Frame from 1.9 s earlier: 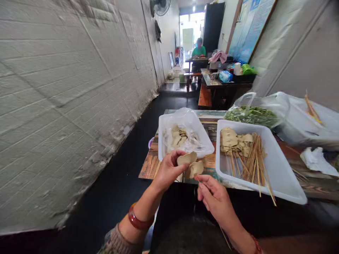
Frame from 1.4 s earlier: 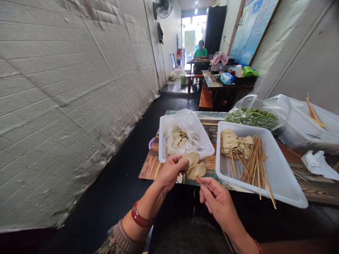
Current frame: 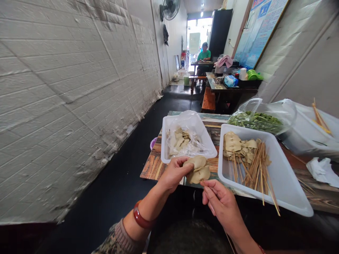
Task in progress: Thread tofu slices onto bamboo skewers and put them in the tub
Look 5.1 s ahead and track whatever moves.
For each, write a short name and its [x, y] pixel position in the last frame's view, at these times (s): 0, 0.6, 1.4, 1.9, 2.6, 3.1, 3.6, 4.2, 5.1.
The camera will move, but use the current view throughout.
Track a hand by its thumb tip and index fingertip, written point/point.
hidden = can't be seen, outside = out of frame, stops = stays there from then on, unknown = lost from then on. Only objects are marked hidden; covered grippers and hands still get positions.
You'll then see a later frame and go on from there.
left hand: [197, 164]/[194, 170] [197, 164]/[193, 170] [196, 162]/[193, 166] [198, 163]/[194, 170] [199, 168]/[195, 171] [196, 162]/[195, 167] [198, 164]/[196, 169] [200, 165]/[197, 169] [196, 161]/[197, 162]

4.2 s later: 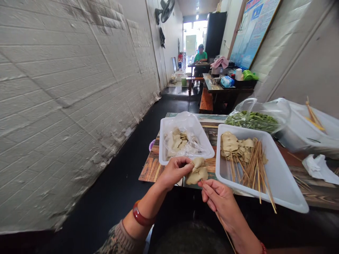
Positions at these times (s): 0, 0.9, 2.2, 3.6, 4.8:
bamboo skewer with tofu: [202, 181] [202, 180] [201, 181] [206, 182] [208, 178]
oval beige tofu slice: [197, 163] [197, 162] [192, 156] [199, 159] [201, 158]
left hand: [197, 166]/[195, 170] [193, 162]/[194, 163] [195, 159]/[193, 159] [199, 160]/[202, 162] [178, 144]/[181, 137]
right hand: [202, 182]/[200, 189] [201, 182]/[198, 187] [203, 186]/[197, 184] [206, 185]/[201, 185] [211, 180]/[204, 184]

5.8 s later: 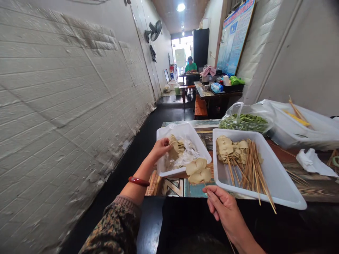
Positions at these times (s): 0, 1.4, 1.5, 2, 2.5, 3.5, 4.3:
bamboo skewer with tofu: [206, 186] [197, 181] [195, 180] [191, 190] [205, 191] [203, 189] [202, 189]
oval beige tofu slice: [197, 166] [190, 162] [187, 162] [182, 172] [196, 171] [195, 170] [195, 169]
oval beige tofu slice: [174, 144] [171, 149] [171, 151] [176, 159] [189, 155] [189, 156] [186, 156]
left hand: [175, 146]/[172, 145] [172, 147]/[173, 146] [173, 149]/[174, 148] [176, 157]/[173, 161] [187, 155]/[184, 154] [187, 157]/[184, 154] [189, 160]/[183, 152]
right hand: [206, 189]/[202, 192] [197, 184]/[194, 186] [196, 184]/[193, 187] [192, 194]/[188, 200] [207, 195]/[200, 197] [205, 194]/[198, 196] [203, 194]/[197, 196]

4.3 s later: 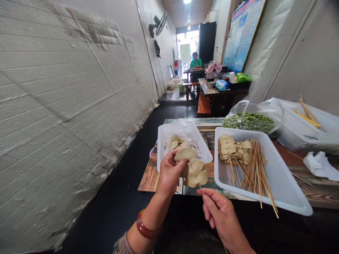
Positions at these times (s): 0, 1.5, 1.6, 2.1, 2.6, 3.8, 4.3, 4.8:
left hand: [188, 159]/[183, 151] [189, 159]/[184, 156] [189, 159]/[184, 156] [191, 159]/[185, 156] [194, 160]/[188, 157] [191, 158]/[190, 159] [189, 158]/[187, 157] [191, 160]/[190, 162]
right hand: [202, 193]/[196, 195] [202, 192]/[196, 194] [202, 192]/[196, 194] [201, 193]/[196, 194] [202, 191]/[198, 194] [204, 192]/[196, 186] stops

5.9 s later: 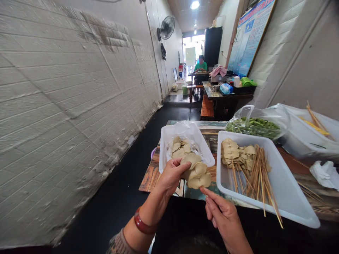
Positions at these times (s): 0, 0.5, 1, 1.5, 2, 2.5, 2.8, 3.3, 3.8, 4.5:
right hand: [206, 198]/[200, 188] [206, 197]/[199, 187] [206, 198]/[200, 188] [206, 198]/[199, 188] [207, 198]/[199, 190] [206, 196]/[200, 193] [206, 195]/[200, 194] [207, 194]/[201, 193] [206, 193]/[201, 193] [205, 190]/[202, 194]

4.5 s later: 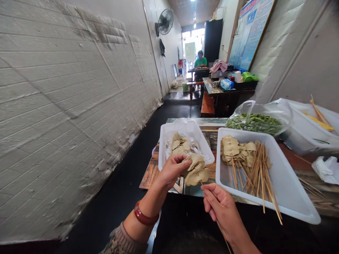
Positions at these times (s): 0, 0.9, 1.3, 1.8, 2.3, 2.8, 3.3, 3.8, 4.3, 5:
oval beige tofu slice: [199, 167] [199, 167] [200, 167] [200, 167] [197, 169] [200, 163] [191, 159] [192, 159] [194, 160] [194, 165]
oval beige tofu slice: [195, 159] [196, 159] [198, 159] [198, 159] [198, 160] [197, 156] [189, 153] [190, 152] stops
left hand: [194, 162]/[191, 164] [196, 159]/[194, 163] [197, 157]/[195, 161] [199, 158]/[194, 163] [199, 160]/[195, 164] [193, 166]/[200, 169] [194, 165]/[192, 158] [198, 170]/[197, 164] [192, 160]/[192, 158] [196, 165]/[198, 164]
right hand: [203, 188]/[201, 191] [203, 188]/[201, 193] [204, 188]/[202, 191] [203, 188]/[202, 192] [203, 185]/[201, 189] [204, 182]/[200, 183] [196, 188]/[194, 191] [198, 186]/[195, 188] stops

